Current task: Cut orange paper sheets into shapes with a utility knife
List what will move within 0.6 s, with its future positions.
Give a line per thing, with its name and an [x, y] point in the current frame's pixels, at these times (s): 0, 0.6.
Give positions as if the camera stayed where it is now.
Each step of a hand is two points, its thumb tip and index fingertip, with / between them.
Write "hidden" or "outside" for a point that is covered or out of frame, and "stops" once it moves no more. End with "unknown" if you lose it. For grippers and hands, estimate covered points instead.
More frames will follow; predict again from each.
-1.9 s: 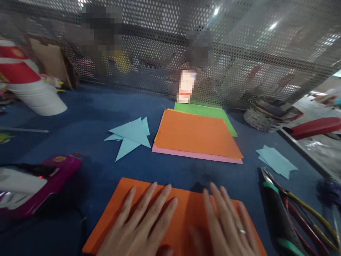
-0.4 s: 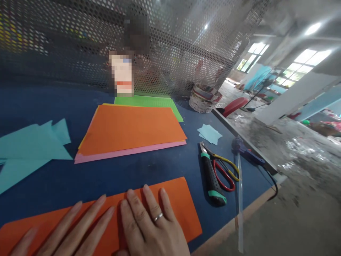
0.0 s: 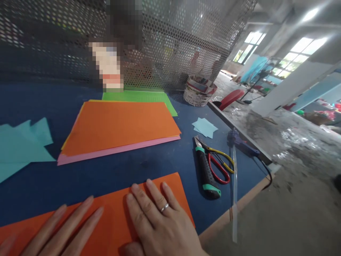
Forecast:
right hand: [124, 247]/[128, 196] [148, 221]/[143, 188]

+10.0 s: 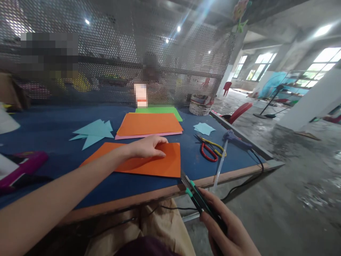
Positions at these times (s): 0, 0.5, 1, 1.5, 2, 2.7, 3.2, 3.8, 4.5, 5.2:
folded orange paper sheet: [136, 159] [135, 159] [133, 158] [132, 157] [132, 158] [132, 159] [133, 158] [130, 167] [127, 171] [126, 171]
black and green utility knife: [204, 207] [203, 211] [201, 215] [194, 213] [190, 215] [185, 215] [182, 212] [192, 209] [194, 204] [191, 207]
left hand: [169, 154]/[168, 151] [173, 174]/[187, 170] unknown
right hand: [203, 209]/[197, 189] [204, 213]/[197, 192] [201, 216]/[195, 194] [193, 214]/[189, 191] [189, 216]/[187, 194] [184, 217]/[182, 193] [181, 213]/[178, 191] [189, 208]/[185, 188] [190, 203]/[187, 183] [186, 205]/[185, 185]

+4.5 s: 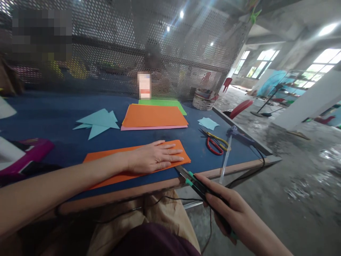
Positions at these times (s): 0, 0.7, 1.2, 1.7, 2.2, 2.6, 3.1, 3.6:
black and green utility knife: [205, 193] [202, 196] [200, 196] [204, 195] [204, 194] [204, 195] [202, 198] [199, 200]
right hand: [203, 192]/[195, 174] [199, 194]/[194, 176] [198, 196]/[191, 177] [203, 194]/[195, 175] [204, 195]/[198, 176] [202, 195]/[196, 176] [200, 198]/[195, 179] [199, 202]/[194, 181]

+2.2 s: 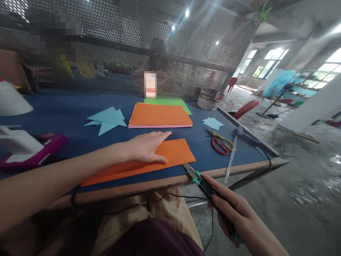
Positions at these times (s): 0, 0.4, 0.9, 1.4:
black and green utility knife: [209, 192] [209, 193] [208, 196] [205, 198]
left hand: [167, 160]/[170, 132] [172, 162]/[186, 156] [176, 167]/[188, 165] [175, 168]/[189, 165]
right hand: [210, 193]/[203, 174] [208, 193]/[201, 175] [205, 196]/[200, 177] [205, 199]/[199, 179]

